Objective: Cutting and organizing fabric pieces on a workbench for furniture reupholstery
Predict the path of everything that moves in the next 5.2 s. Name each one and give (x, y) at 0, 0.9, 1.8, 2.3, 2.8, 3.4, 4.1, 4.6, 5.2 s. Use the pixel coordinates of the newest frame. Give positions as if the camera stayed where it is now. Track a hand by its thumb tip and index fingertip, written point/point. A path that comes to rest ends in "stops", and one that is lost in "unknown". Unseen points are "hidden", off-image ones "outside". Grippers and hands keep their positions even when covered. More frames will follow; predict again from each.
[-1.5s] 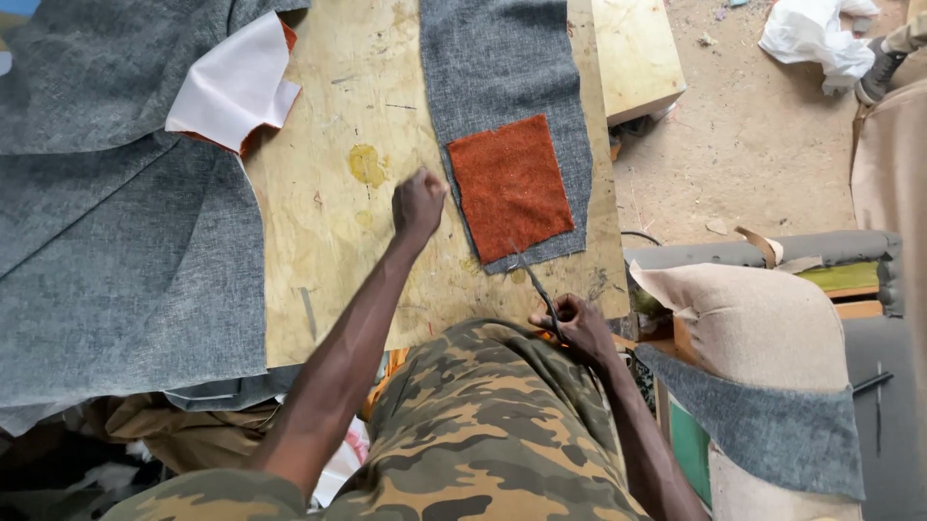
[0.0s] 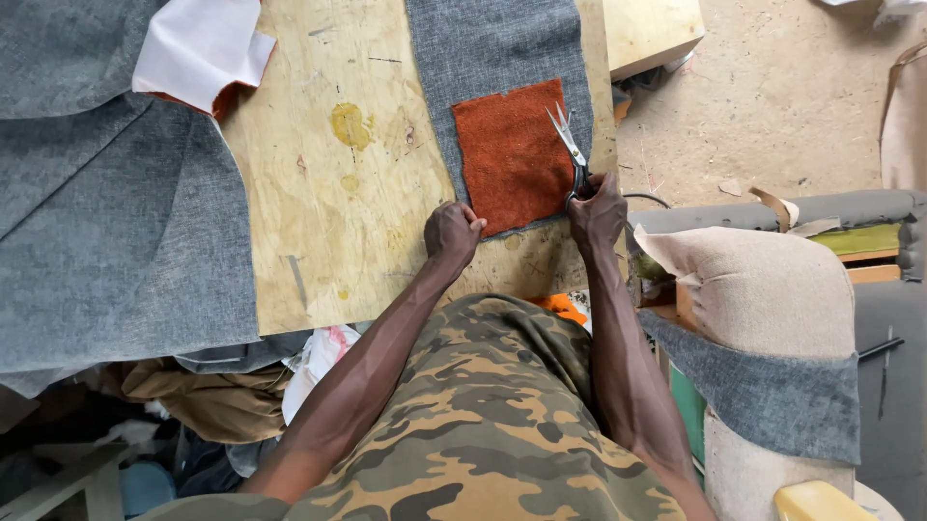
black-handled scissors: (575, 155) (512, 287) (499, 270) (499, 269) (490, 251) (481, 225) (474, 205) (469, 186) (462, 165)
left hand: (484, 225)/(475, 228) (469, 229)/(464, 237) (478, 230)/(476, 234) (476, 234)/(477, 236) (475, 233)/(475, 235) (470, 232)/(472, 234) (462, 234)/(461, 234) (455, 235)/(457, 236) (454, 236)/(455, 232)
right hand: (573, 197)/(589, 187) (512, 309)/(523, 320) (493, 286)/(501, 295) (491, 287)/(504, 296) (482, 268)/(496, 279) (470, 244)/(488, 257) (459, 223)/(476, 239) (454, 202)/(473, 222) (444, 183)/(467, 202)

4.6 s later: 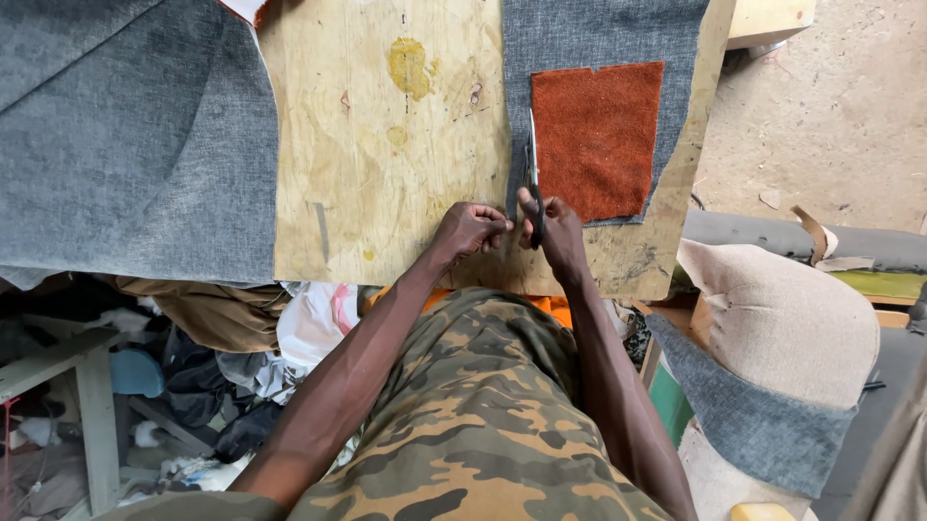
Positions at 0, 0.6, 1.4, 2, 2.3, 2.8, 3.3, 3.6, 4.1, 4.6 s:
black-handled scissors: (535, 178) (534, 155) (534, 132) (618, 268) (636, 300) (648, 292) (702, 198) (678, 163) (688, 169) (655, 289)
narrow grey fabric strip: (516, 182) (515, 176) (509, 178) (472, 130) stops
left hand: (505, 227)/(506, 226) (503, 226)/(504, 221) (493, 224)/(496, 219) (541, 171)/(535, 169) (637, 196)/(642, 151) (651, 201)/(667, 154) (652, 199)/(667, 151) (653, 198)/(665, 148) (653, 200)/(665, 150) (650, 212)/(663, 152)
right hand: (516, 194)/(528, 216) (511, 172)/(528, 195) (513, 149)/(530, 172) (600, 280)/(604, 299) (623, 307)/(617, 324) (635, 307)/(638, 321) (674, 220)/(688, 220) (647, 192)/(680, 188) (660, 202)/(685, 205) (652, 305)/(646, 320)

